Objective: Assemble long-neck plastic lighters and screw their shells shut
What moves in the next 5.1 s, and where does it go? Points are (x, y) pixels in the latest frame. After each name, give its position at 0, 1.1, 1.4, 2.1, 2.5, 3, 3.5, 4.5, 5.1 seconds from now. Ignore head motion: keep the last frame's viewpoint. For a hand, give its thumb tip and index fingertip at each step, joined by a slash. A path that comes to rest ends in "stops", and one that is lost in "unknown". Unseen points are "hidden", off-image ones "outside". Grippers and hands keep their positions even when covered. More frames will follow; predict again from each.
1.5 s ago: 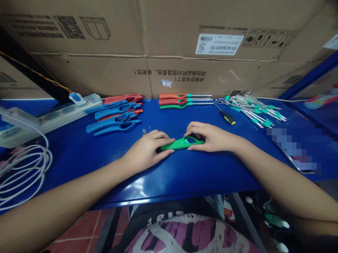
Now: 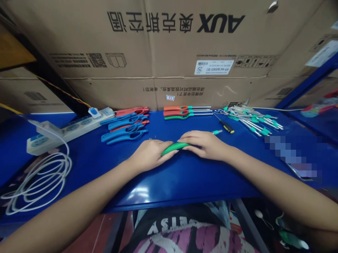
green long-neck lighter: (182, 145) (180, 133) (183, 137) (185, 142) (187, 145) (191, 147) (195, 152) (194, 153) (197, 151)
black and yellow screwdriver: (226, 126) (226, 126) (226, 126) (226, 126) (226, 126) (226, 126) (227, 123) (177, 129) (196, 127)
tiny silver screw: hidden hidden hidden hidden hidden hidden hidden (157, 136) (178, 144)
left hand: (177, 153)/(176, 148) (164, 140)/(167, 135) (166, 143)/(171, 135) (172, 150)/(174, 144) (173, 153)/(174, 146) (175, 154)/(177, 142) (176, 161)/(180, 153) (179, 164)/(183, 152) (180, 155)/(180, 141)
right hand: (186, 149)/(179, 145) (204, 132)/(203, 129) (197, 140)/(192, 135) (194, 142)/(191, 140) (194, 144)/(192, 144) (199, 147)/(200, 144) (225, 128)/(225, 122) (183, 121)/(181, 124) (205, 107)/(200, 118)

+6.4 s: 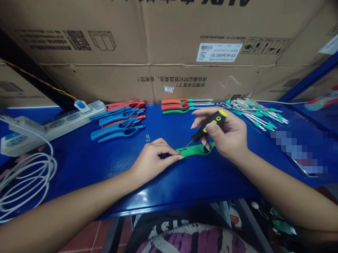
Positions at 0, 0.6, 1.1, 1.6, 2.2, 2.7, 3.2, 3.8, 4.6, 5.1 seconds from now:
green long-neck lighter: (199, 150) (188, 153) (197, 150) (193, 151) (191, 152) (187, 154) (189, 153) (195, 151) (196, 151) (198, 151)
black and yellow screwdriver: (203, 130) (185, 133) (199, 120) (195, 124) (190, 128) (188, 131) (186, 131) (195, 133) (187, 132) (194, 136)
left hand: (182, 159)/(181, 158) (182, 158)/(182, 157) (180, 156)/(180, 150) (182, 161)/(182, 153) (180, 161)/(184, 149) (181, 161)/(182, 153) stops
right hand: (204, 121)/(197, 114) (180, 146)/(176, 112) (190, 127)/(201, 94) (187, 133)/(194, 99) (183, 136)/(185, 107) (180, 143)/(179, 113) (182, 142)/(175, 114) (182, 138)/(178, 114) (192, 129)/(177, 110) (191, 130)/(181, 114)

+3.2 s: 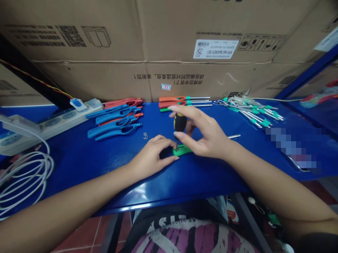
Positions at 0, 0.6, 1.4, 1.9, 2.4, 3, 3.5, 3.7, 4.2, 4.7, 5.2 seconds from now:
green long-neck lighter: (186, 150) (192, 148) stops
black and yellow screwdriver: (180, 126) (189, 128) (180, 127) (187, 130) (182, 128) (181, 126) (187, 129) (181, 127) (187, 129) (184, 129) (182, 130)
right hand: (178, 138)/(170, 111) (178, 135)/(174, 111) (188, 125)/(172, 107) (186, 126)/(176, 110) (186, 126)/(174, 107) (188, 124)/(173, 108) (182, 134)/(174, 113) (190, 122)/(171, 107) (183, 130)/(174, 114) (185, 125)/(175, 111) (188, 126)/(172, 113)

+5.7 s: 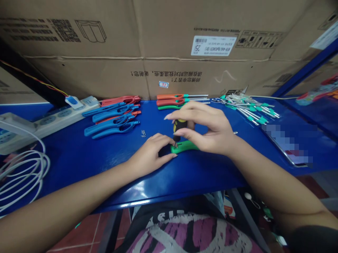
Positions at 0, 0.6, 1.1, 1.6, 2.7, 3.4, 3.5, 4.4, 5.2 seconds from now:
green long-neck lighter: (190, 145) (191, 146) (187, 146) (183, 148) (183, 111) (183, 109) (184, 109) (182, 110) (182, 110)
black and yellow screwdriver: hidden hidden hidden hidden (247, 87) (234, 99) (230, 105) hidden hidden
blue lighter shell half: (105, 108) (105, 108) (105, 108) (105, 108) (105, 108) (105, 108) (105, 108) (105, 108) (99, 101)
left hand: (177, 155)/(178, 147) (177, 155)/(176, 148) (177, 155)/(177, 148) (177, 155)/(176, 148) (165, 117)/(166, 113) (167, 114)/(166, 110) (166, 113)/(164, 109) (103, 114)/(106, 106) (97, 112)/(104, 105)
right hand: (178, 131)/(167, 119) (185, 127)/(165, 115) (177, 134)/(165, 125) (177, 134)/(161, 129) (233, 91)/(231, 91) (227, 105)/(222, 102) (227, 112)/(220, 109) (217, 106)/(210, 102) (215, 107)/(208, 104)

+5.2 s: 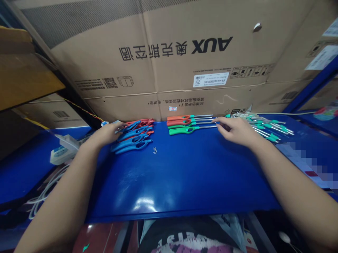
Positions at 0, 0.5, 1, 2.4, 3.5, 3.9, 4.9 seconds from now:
blue lighter shell half: (128, 127) (126, 128) (122, 123) (188, 151) (187, 150) stops
blue lighter shell half: hidden (127, 130) (123, 126) (194, 162) (192, 161) stops
metal lighter neck with white wires: hidden hidden hidden hidden hidden (242, 115) (232, 113)
left hand: (121, 133)/(127, 127) (126, 134)/(125, 129) (128, 127)/(123, 122) (180, 160)/(181, 151) (183, 167)/(184, 162) (183, 167)/(185, 160) (180, 166)/(184, 156)
right hand: (218, 126)/(212, 123) (218, 126)/(211, 123) (218, 126)/(210, 123) (203, 155)/(207, 158) (200, 158)/(198, 158) (239, 121)/(235, 119) (231, 118)/(234, 119)

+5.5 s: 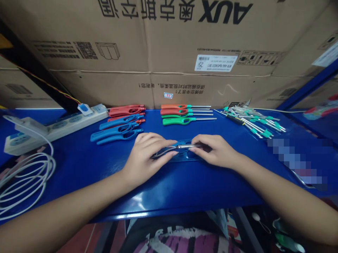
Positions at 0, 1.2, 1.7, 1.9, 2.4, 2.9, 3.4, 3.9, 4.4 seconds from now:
blue lighter shell half: (183, 156) (183, 156) (183, 156) (183, 156) (183, 156) (183, 156) (191, 157) stops
metal lighter neck with white wires: (189, 146) (188, 151) (188, 157) (194, 149) (199, 146) (203, 156) (205, 156) stops
left hand: (175, 153)/(176, 146) (177, 157)/(178, 154) (183, 166)/(185, 156) (179, 156)/(181, 151) (178, 151)/(179, 148) (181, 153)/(185, 151) (185, 154)/(190, 153) (190, 154)/(195, 154) (189, 154)/(192, 153)
right hand: (191, 150)/(192, 149) (192, 153)/(191, 152) (183, 161)/(200, 161) (190, 150)/(205, 153) (196, 151)/(209, 150) (199, 161)/(210, 159) (209, 156)/(208, 155) (212, 157)/(212, 158) (210, 157)/(214, 159)

